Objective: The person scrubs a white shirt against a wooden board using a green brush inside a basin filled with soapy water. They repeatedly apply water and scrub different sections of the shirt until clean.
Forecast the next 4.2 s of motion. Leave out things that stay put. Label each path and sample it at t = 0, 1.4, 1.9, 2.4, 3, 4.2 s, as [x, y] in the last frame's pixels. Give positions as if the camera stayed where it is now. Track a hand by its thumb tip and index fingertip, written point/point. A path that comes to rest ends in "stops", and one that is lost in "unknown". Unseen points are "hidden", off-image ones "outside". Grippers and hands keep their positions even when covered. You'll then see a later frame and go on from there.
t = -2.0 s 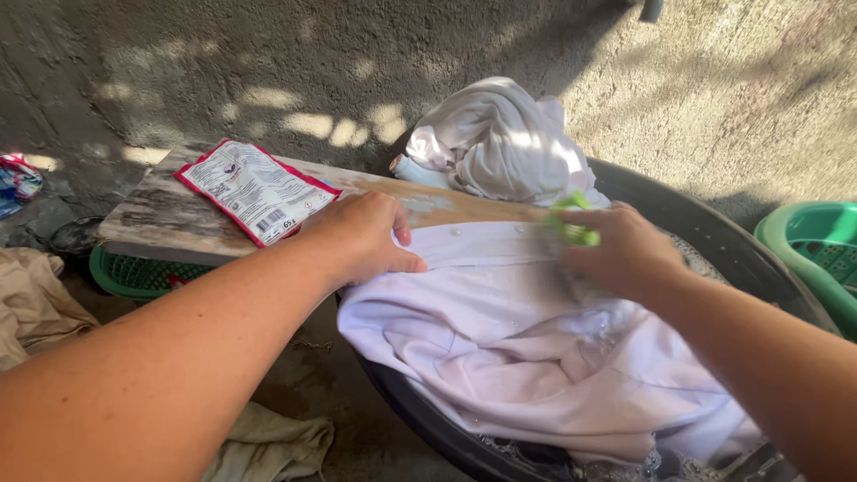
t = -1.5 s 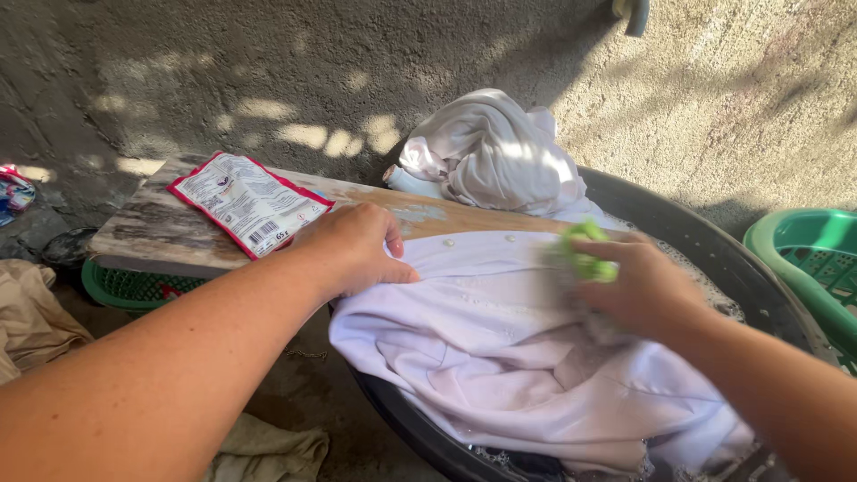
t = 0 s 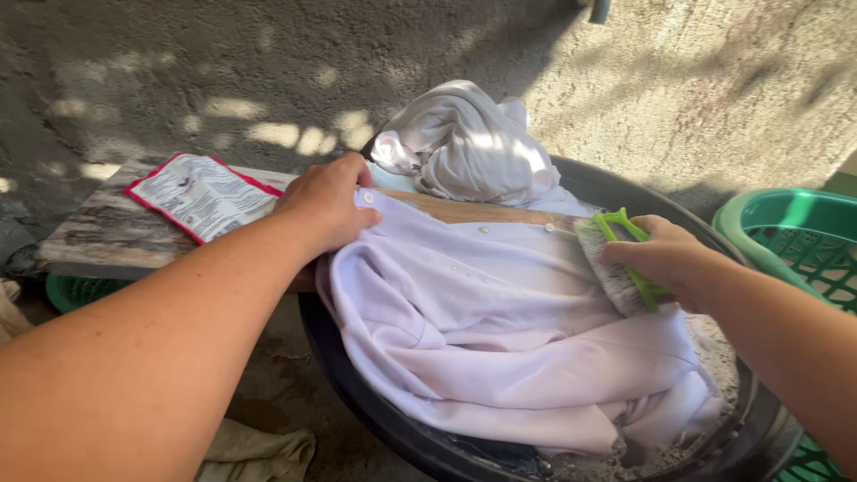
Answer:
green scrub brush: [624, 261] [547, 250] [494, 263] [368, 209] [288, 246] [561, 254]
white buttoned shirt: [516, 328] [516, 343] [513, 354] [500, 366] [491, 376] [520, 346]
red and white detergent packet: [204, 197] [204, 197] [204, 197] [204, 197] [106, 300] [150, 214]
left hand: [378, 222]/[363, 188] [376, 263]/[355, 250] [371, 268]/[351, 248] [290, 303]/[286, 260] [204, 282]/[220, 281] [366, 335]/[375, 328]
right hand: [602, 258]/[629, 224] [552, 282]/[537, 234] [495, 295]/[473, 245] [364, 242]/[331, 184] [330, 291]/[249, 247] [548, 288]/[537, 247]

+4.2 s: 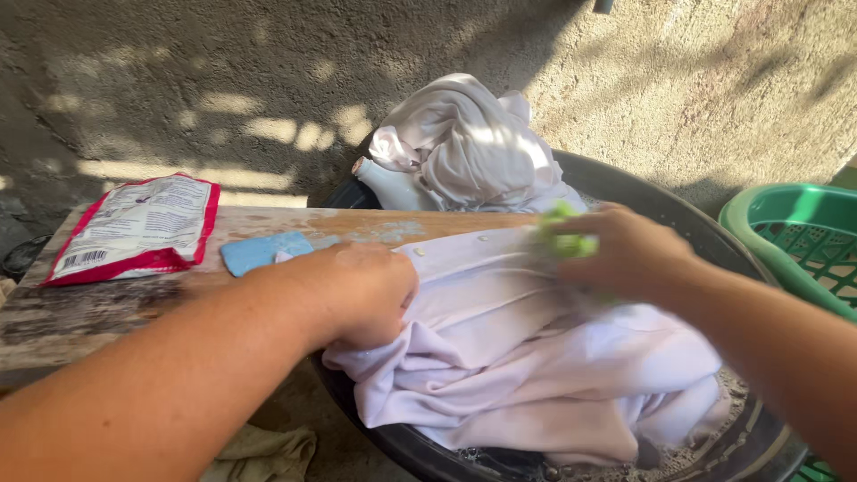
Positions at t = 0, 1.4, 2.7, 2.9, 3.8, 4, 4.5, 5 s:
green scrub brush: [568, 246] [644, 266] [676, 280] [676, 410] [758, 264] stops
white buttoned shirt: [522, 345] [524, 344] [530, 334] [512, 296] [548, 353] [519, 342] [502, 287] [497, 319]
left hand: [366, 333]/[376, 325] [388, 332]/[380, 322] [492, 236]/[472, 232] [517, 240]/[500, 219] [329, 194]/[329, 204] [300, 161]/[304, 174] [275, 144]/[284, 161] [282, 228]/[280, 241]
right hand: [555, 281]/[543, 239] [592, 278]/[587, 230] [670, 301]/[658, 223] [702, 428]/[583, 316] [614, 304]/[617, 268] [589, 360]/[587, 289] [675, 213]/[651, 211] [650, 223]/[632, 215]

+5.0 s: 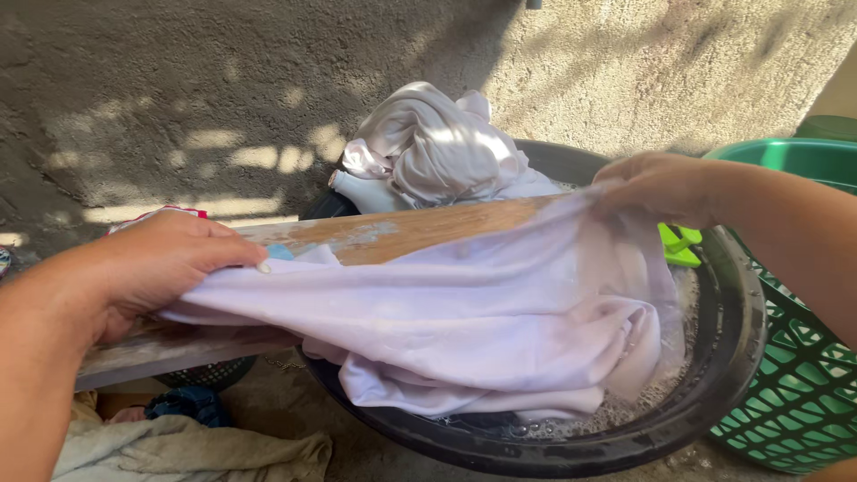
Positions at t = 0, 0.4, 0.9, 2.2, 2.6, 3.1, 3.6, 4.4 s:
green scrub brush: [679, 244] [622, 224] [473, 214] [630, 257] [709, 253] [406, 269] [399, 275] [558, 225]
white buttoned shirt: [462, 308] [461, 315] [467, 319] [460, 314] [461, 315] [451, 343] [449, 353] [465, 326]
left hand: [260, 252]/[261, 264] [283, 275]/[270, 288] [294, 319]/[301, 288] [299, 282]/[289, 267] [275, 264]/[271, 252] [275, 354]/[334, 311] [281, 354]/[336, 317] [280, 356]/[332, 320]
right hand: [598, 207]/[584, 201] [610, 242]/[621, 176] [494, 241]/[475, 204] [624, 232]/[634, 235] [694, 237]/[686, 239] [438, 286]/[424, 246] [445, 294]/[428, 252] [542, 241]/[545, 211]

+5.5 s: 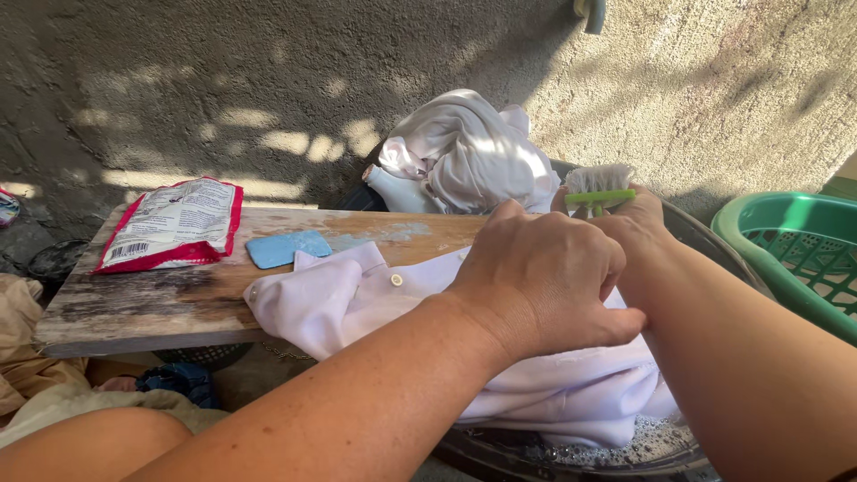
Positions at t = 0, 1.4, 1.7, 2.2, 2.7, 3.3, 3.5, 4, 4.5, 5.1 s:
green scrub brush: [599, 191] [567, 243] [497, 242] [520, 270] [517, 291] [609, 272] [535, 273] [547, 265] [551, 262] [471, 300]
white buttoned shirt: [522, 368] [500, 336] [488, 341] [482, 345] [478, 338] [487, 328] [479, 333] [482, 334] [493, 335] [500, 345]
left hand: [640, 331]/[588, 313] [392, 314]/[336, 270] [388, 322]/[351, 289] [391, 322]/[362, 296] [391, 316]/[376, 294] [388, 315]/[373, 292] [389, 315]/[371, 296] [396, 318]/[375, 295] stops
right hand: [622, 179]/[594, 180] [543, 255]/[554, 229] [499, 262]/[503, 236] [526, 293]/[529, 256] [525, 317]/[525, 277] [583, 288]/[591, 259] [533, 311]/[535, 271] [547, 307]/[546, 271] [551, 304]/[550, 264] [504, 325]/[501, 278]

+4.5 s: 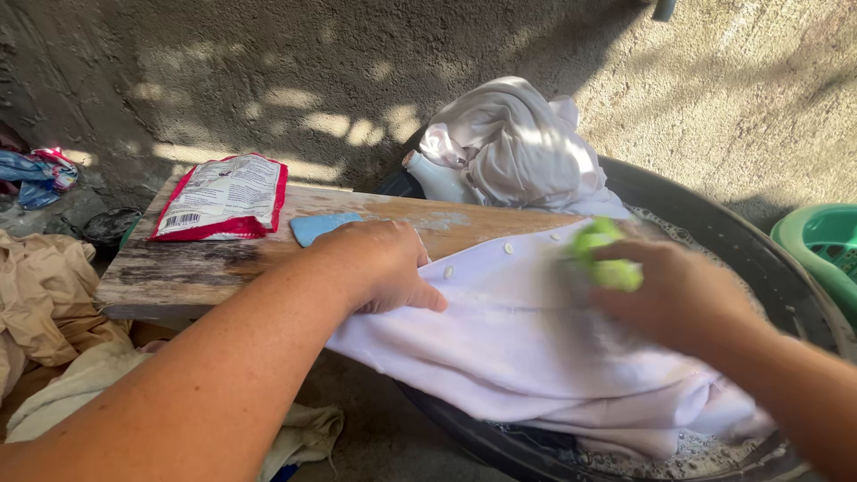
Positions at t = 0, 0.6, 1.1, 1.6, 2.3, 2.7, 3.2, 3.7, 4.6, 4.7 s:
green scrub brush: [600, 265] [511, 299] [519, 289] [526, 276] [563, 241] [515, 291] [499, 302] [508, 300] [715, 244] [742, 198]
white buttoned shirt: [536, 337] [543, 348] [532, 353] [526, 356] [538, 345] [522, 368] [547, 327] [582, 302] [528, 282] [530, 268]
left hand: [437, 314]/[417, 280] [437, 313]/[416, 282] [437, 312]/[416, 282] [432, 312]/[413, 281] [434, 311]/[412, 279] [436, 311]/[418, 282] [436, 306]/[417, 283] [436, 303]/[420, 281] [482, 102]/[489, 112] [467, 100]/[473, 107]
right hand: [597, 309]/[597, 267] [546, 327]/[545, 278] [551, 317]/[548, 272] [541, 317]/[537, 266] [574, 265]/[574, 233] [547, 324]/[541, 273] [541, 330]/[537, 275] [543, 344]/[537, 287] [697, 234]/[699, 221] [716, 204]/[717, 197]

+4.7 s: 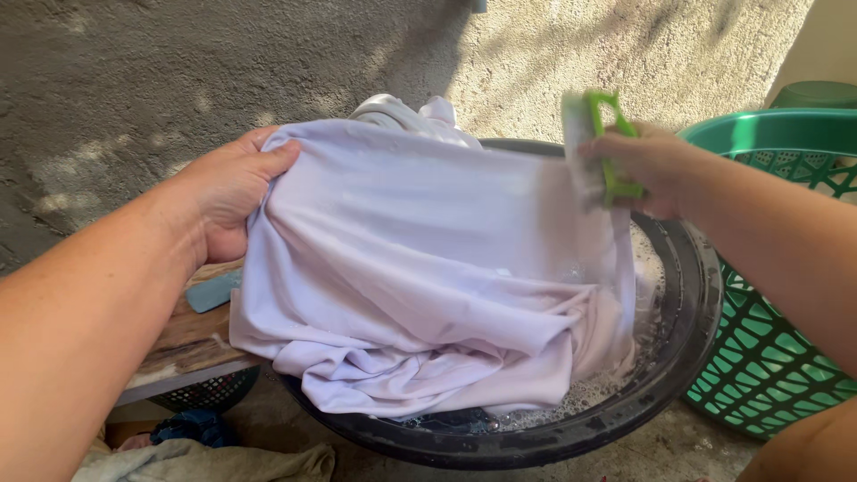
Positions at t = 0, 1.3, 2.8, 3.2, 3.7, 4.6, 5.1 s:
green scrub brush: [600, 150] [492, 223] [584, 235] [593, 220] [607, 140] [506, 200] [521, 218]
white buttoned shirt: [428, 274] [434, 319] [434, 310] [416, 295] [441, 303] [446, 312] [437, 309]
left hand: [301, 148]/[317, 149] [335, 273]/[333, 251] [341, 271]/[327, 241] [320, 191]/[315, 170] [375, 246]/[328, 186] [376, 254]/[361, 225] [338, 276]/[348, 249]
right hand: [576, 163]/[585, 154] [476, 259]/[472, 223] [560, 225]/[591, 185] [574, 210]/[585, 219] [609, 142]/[570, 156] [491, 183]/[499, 166] [508, 246]/[503, 212]

